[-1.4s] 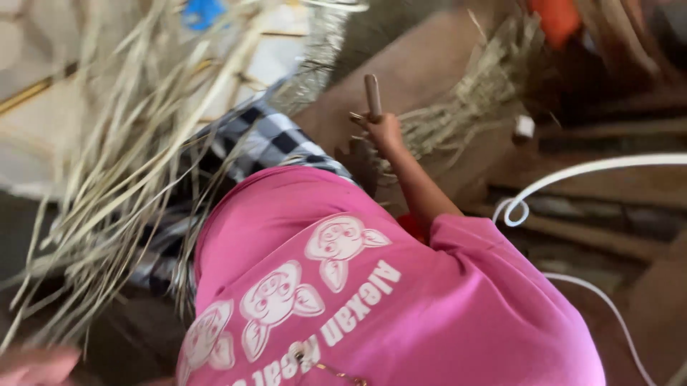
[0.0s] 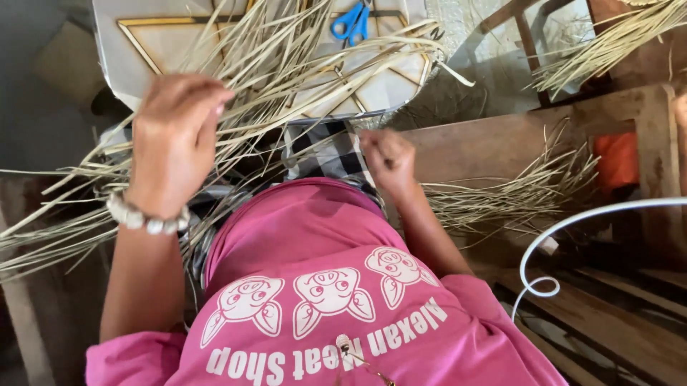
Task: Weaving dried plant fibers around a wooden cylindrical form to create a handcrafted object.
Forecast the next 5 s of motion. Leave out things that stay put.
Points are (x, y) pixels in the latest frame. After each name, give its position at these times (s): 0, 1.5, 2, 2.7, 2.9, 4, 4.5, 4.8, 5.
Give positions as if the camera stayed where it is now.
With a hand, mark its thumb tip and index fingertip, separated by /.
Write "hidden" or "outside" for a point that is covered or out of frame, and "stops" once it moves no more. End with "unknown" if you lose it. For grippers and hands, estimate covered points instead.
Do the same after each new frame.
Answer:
flat wooden scraper stick: (382, 157) (324, 112) (329, 91) (296, 118) (297, 117) (313, 104) (312, 105) (319, 116) outside
left hand: (216, 97)/(228, 96) (323, 58)/(313, 61) outside (254, 48)/(242, 7) outside outside outside outside outside
right hand: (366, 141)/(362, 139) (342, 94)/(329, 81) (352, 88)/(327, 64) (316, 110)/(295, 80) (316, 108)/(297, 80) (322, 85)/(305, 69) (321, 88)/(303, 70) (328, 95)/(311, 69) outside

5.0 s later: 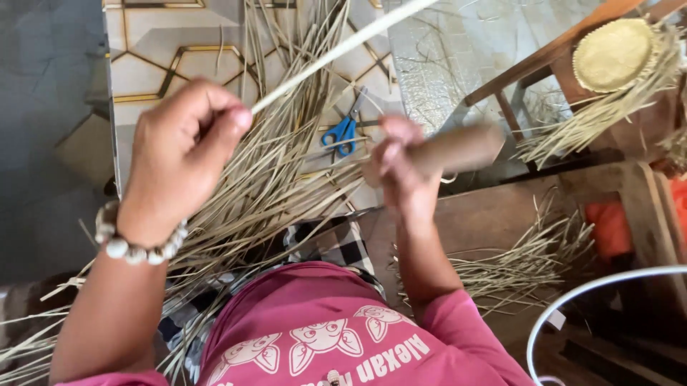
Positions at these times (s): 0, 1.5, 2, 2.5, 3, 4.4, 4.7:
flat wooden scraper stick: (440, 154) (430, 213) (407, 251) (403, 229) (446, 165) (467, 221) (306, 254)
single dried fiber strip: (338, 51) (290, 188) (346, 236) (361, 224) (368, 176) (304, 81) (363, 111)
left hand: (245, 113)/(239, 125) (219, 203)/(212, 203) (305, 230)/(303, 198) (330, 246)/(331, 239) (279, 219)/(284, 226) (214, 164)/(215, 168) (263, 185)/(265, 184)
right hand: (411, 143)/(410, 130) (366, 212)/(365, 198) (340, 252)/(327, 242) (345, 233)/(333, 223) (416, 143)/(425, 149) (409, 206)/(395, 199) (274, 246)/(272, 220)

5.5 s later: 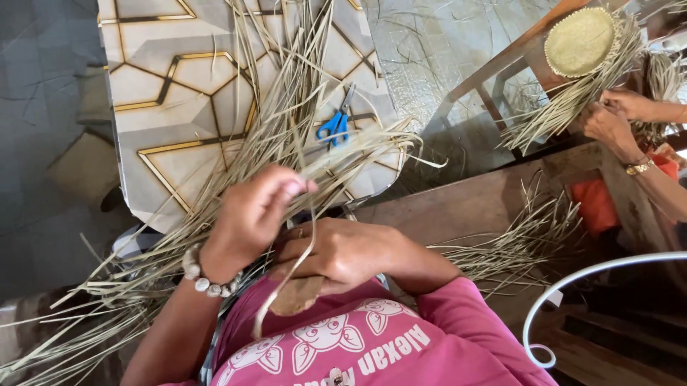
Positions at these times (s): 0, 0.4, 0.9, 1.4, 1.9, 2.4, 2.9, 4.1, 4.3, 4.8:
flat wooden scraper stick: (301, 289) (408, 179) (314, 197) (353, 107) (417, 64) (435, 65) (343, 235) (345, 227) (332, 231) (428, 94)
single dried fiber strip: (311, 231) (313, 134) (415, 133) (313, 167) (320, 156) (326, 169) (339, 148) (328, 143) (343, 135) (302, 208)
left hand: (296, 186)/(303, 183) (263, 168)/(264, 174) (291, 189)/(294, 189) (296, 220)/(298, 223) (259, 236)/(267, 235) (262, 251)/(268, 246) (287, 211)/(295, 217) (272, 217)/(269, 232) (283, 225)/(277, 238) (231, 292)/(238, 290)
right hand: (293, 289)/(271, 276) (356, 176)/(375, 122) (287, 195)/(296, 181) (327, 98)/(335, 103) (391, 58)/(398, 100) (420, 56)/(413, 85) (304, 222)/(295, 203) (302, 208)/(292, 196) (291, 205)/(293, 202) (422, 85)/(447, 76)

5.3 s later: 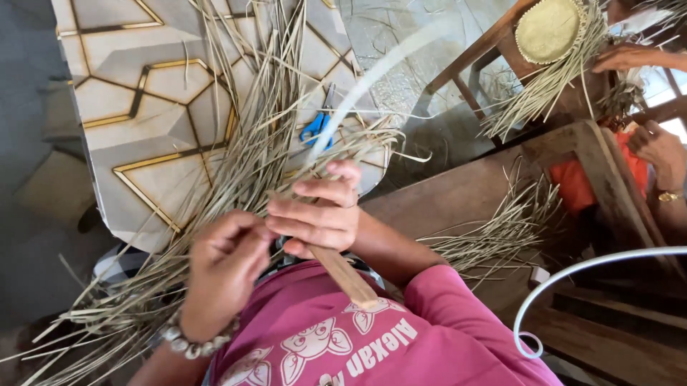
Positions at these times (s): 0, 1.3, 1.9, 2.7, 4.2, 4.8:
flat wooden scraper stick: (327, 255) (264, 206) (416, 97) (341, 128) (345, 120) (261, 275)
single dried fiber strip: (343, 107) (425, 157) (287, 189) (318, 94) (217, 159) (299, 156)
left hand: (266, 232)/(273, 238) (260, 247)/(272, 239) (203, 279)/(206, 261) (214, 220)/(192, 178) (194, 231)/(197, 226) (243, 276)/(237, 283)
right hand: (287, 247)/(272, 224) (278, 249)/(223, 218) (391, 108)/(402, 76) (295, 156)/(277, 153) (302, 161)/(305, 108) (236, 283)/(249, 264)

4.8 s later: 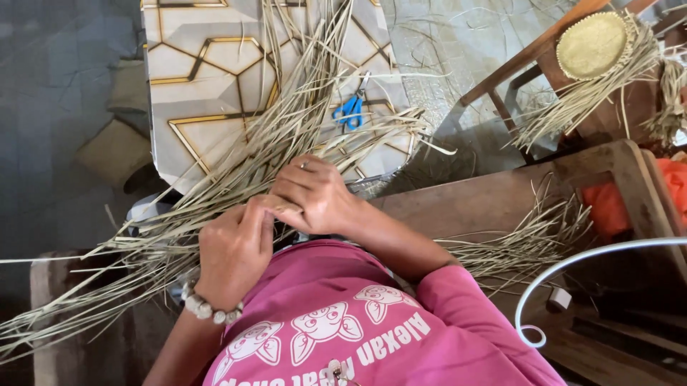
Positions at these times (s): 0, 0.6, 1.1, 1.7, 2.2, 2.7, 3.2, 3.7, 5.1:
flat wooden scraper stick: (286, 206) (234, 185) outside (246, 149) outside (244, 154) outside (217, 145) (215, 141)
single dried fiber strip: (333, 107) (316, 101) (248, 140) (286, 65) (247, 127) (285, 57) (247, 130) (288, 72) (239, 167)
left hand: (268, 213)/(262, 218) (248, 196)/(259, 202) (212, 258)/(229, 264) (218, 161)/(226, 163) (206, 208)/(221, 218) (218, 166)/(222, 171) (216, 213)/(232, 223) (232, 180)/(231, 172) (229, 203)/(237, 202)
right hand: (265, 205)/(276, 198) (233, 196)/(248, 173) outside/(301, 18) (206, 138)/(212, 135) outside (201, 146)/(208, 139) outside (198, 145)/(222, 144) (215, 136)/(185, 122)

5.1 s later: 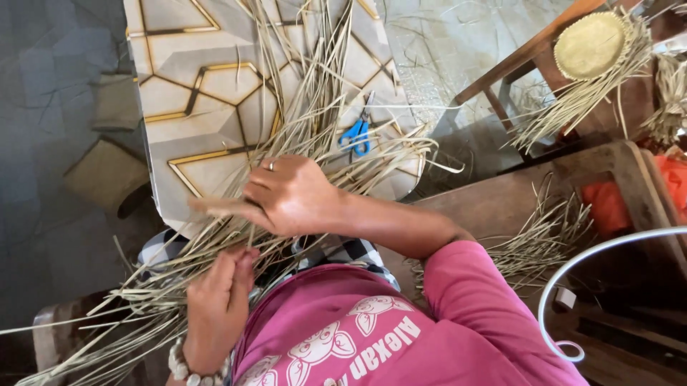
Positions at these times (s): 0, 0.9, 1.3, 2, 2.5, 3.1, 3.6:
flat wooden scraper stick: (231, 207) (282, 238) (299, 260) (417, 30) (298, 192) (310, 202) (350, 190)
single dried fiber strip: (255, 225) (292, 139) (308, 155) (311, 160) (236, 95) (295, 205) (325, 235)
left hand: (246, 261)/(252, 255) (240, 228)/(242, 237) (264, 240)/(272, 242) (205, 292)/(216, 290) (277, 208)/(273, 185) (271, 170)/(271, 163) (254, 87)/(252, 88)
right hand: (230, 201)/(199, 191) (250, 233)/(252, 212) (261, 256)/(270, 224) (398, 23)/(403, 38) (270, 215)/(267, 184) (297, 220)/(291, 215) (322, 213)/(325, 196)

